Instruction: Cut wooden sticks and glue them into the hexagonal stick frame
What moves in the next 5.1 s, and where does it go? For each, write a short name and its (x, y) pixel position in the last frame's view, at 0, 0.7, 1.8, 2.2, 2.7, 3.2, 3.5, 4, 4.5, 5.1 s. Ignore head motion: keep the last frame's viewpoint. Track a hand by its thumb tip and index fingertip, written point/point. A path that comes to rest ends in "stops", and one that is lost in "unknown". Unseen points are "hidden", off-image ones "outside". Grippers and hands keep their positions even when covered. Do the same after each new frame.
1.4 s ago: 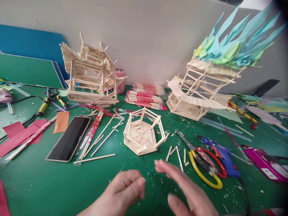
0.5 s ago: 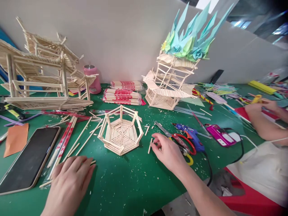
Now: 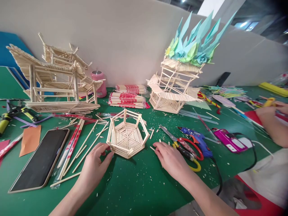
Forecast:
short wooden stick: (153, 149) (145, 133) (147, 163) (141, 160) (128, 154) (128, 153) stops
left hand: (114, 150)/(115, 150) (117, 164)/(118, 159) (149, 161)/(150, 170) (143, 159)/(145, 166) (127, 153)/(131, 160) (127, 150)/(130, 162) (127, 150)/(129, 163) (126, 149)/(128, 163) (122, 160)/(120, 162) (116, 150)/(120, 150)
right hand: (159, 149)/(153, 148) (144, 130)/(141, 133) (156, 163)/(149, 150) (142, 151)/(138, 147) (137, 155)/(138, 162) (134, 158)/(132, 149) (133, 155)/(131, 150) (131, 154)/(131, 154) stops

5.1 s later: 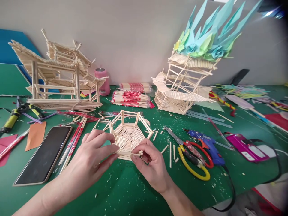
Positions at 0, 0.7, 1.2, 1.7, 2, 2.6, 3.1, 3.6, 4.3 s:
short wooden stick: (127, 154) (129, 153) (130, 153) (129, 154) (131, 154) (129, 154) (132, 153) (138, 152) (138, 152)
left hand: (115, 152)/(120, 152) (117, 153)/(122, 154) (117, 153)/(123, 153) (117, 154)/(123, 153) (125, 153)/(129, 153) (124, 153)/(129, 154) (124, 153)/(128, 155) (135, 154)/(136, 155) (135, 154)/(135, 157)
right hand: (131, 155)/(132, 156) (134, 156)/(133, 153) (136, 155)/(134, 153) (135, 156)/(133, 153) (134, 157)/(133, 153) (145, 161)/(142, 147) (136, 157)/(135, 152) (137, 155)/(135, 151) (141, 157)/(136, 150)

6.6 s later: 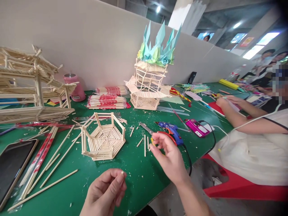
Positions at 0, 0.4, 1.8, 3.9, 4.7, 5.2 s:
short wooden stick: (122, 173) (119, 173) (121, 163) (118, 190) (117, 175) (117, 172)
scissors with red and yellow handles: (155, 136) (157, 139) (151, 170) hidden hidden (144, 191)
left hand: (124, 173)/(125, 175) (122, 170)/(123, 175) (122, 163)/(124, 165) (123, 188)/(130, 196) (120, 182)/(128, 189) (119, 179)/(126, 184)
right hand: (154, 142)/(154, 136) (165, 148)/(161, 136) (153, 186)/(149, 159) unknown

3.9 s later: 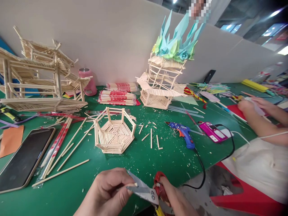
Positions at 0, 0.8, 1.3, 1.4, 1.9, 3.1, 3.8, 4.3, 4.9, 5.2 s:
short wooden stick: (131, 185) (129, 170) (128, 167) (128, 168) (128, 168) (128, 178) (129, 167) (130, 167) (127, 165) (127, 172)
left hand: (136, 184)/(142, 193) (132, 177)/(140, 185) (130, 174)/(137, 180) (130, 173)/(136, 179) (131, 172)/(137, 181) (133, 175)/(135, 189) (135, 171)/(140, 177) (129, 173)/(133, 185) (128, 170)/(132, 181) (132, 176)/(141, 186)

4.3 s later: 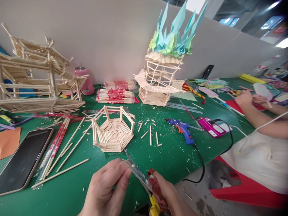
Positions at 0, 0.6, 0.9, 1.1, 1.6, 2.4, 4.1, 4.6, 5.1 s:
short wooden stick: (129, 164) (125, 163) (126, 170) (126, 165) (129, 163) (125, 165) (122, 170) (124, 175) (122, 170)
scissors with red and yellow handles: (150, 189) (149, 185) (151, 188) (149, 185) (148, 187) (145, 190) (151, 192) (154, 189) (156, 186)
left hand: (128, 171)/(133, 182) (127, 167)/(132, 179) (131, 174)/(140, 183) (127, 172)/(132, 181) (128, 170)/(132, 176) (121, 174)/(129, 173) (124, 174)/(135, 175) (124, 181)/(132, 187) (120, 174)/(128, 175)
right hand: (139, 206)/(140, 183) (151, 210)/(145, 175) (156, 215)/(146, 172) (153, 211)/(147, 170) (147, 214)/(141, 181) outside/(139, 181) outside/(149, 174) unknown

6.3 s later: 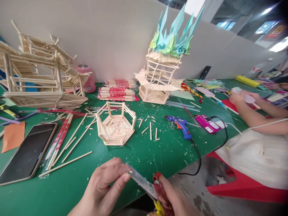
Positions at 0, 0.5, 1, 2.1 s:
short wooden stick: (128, 172) (124, 193) (139, 205) (86, 192)
scissors with red and yellow handles: hidden hidden (160, 190) (153, 143)
left hand: (128, 172)/(134, 180) (123, 194)/(132, 203) (137, 205)/outside (104, 183)/(106, 192)

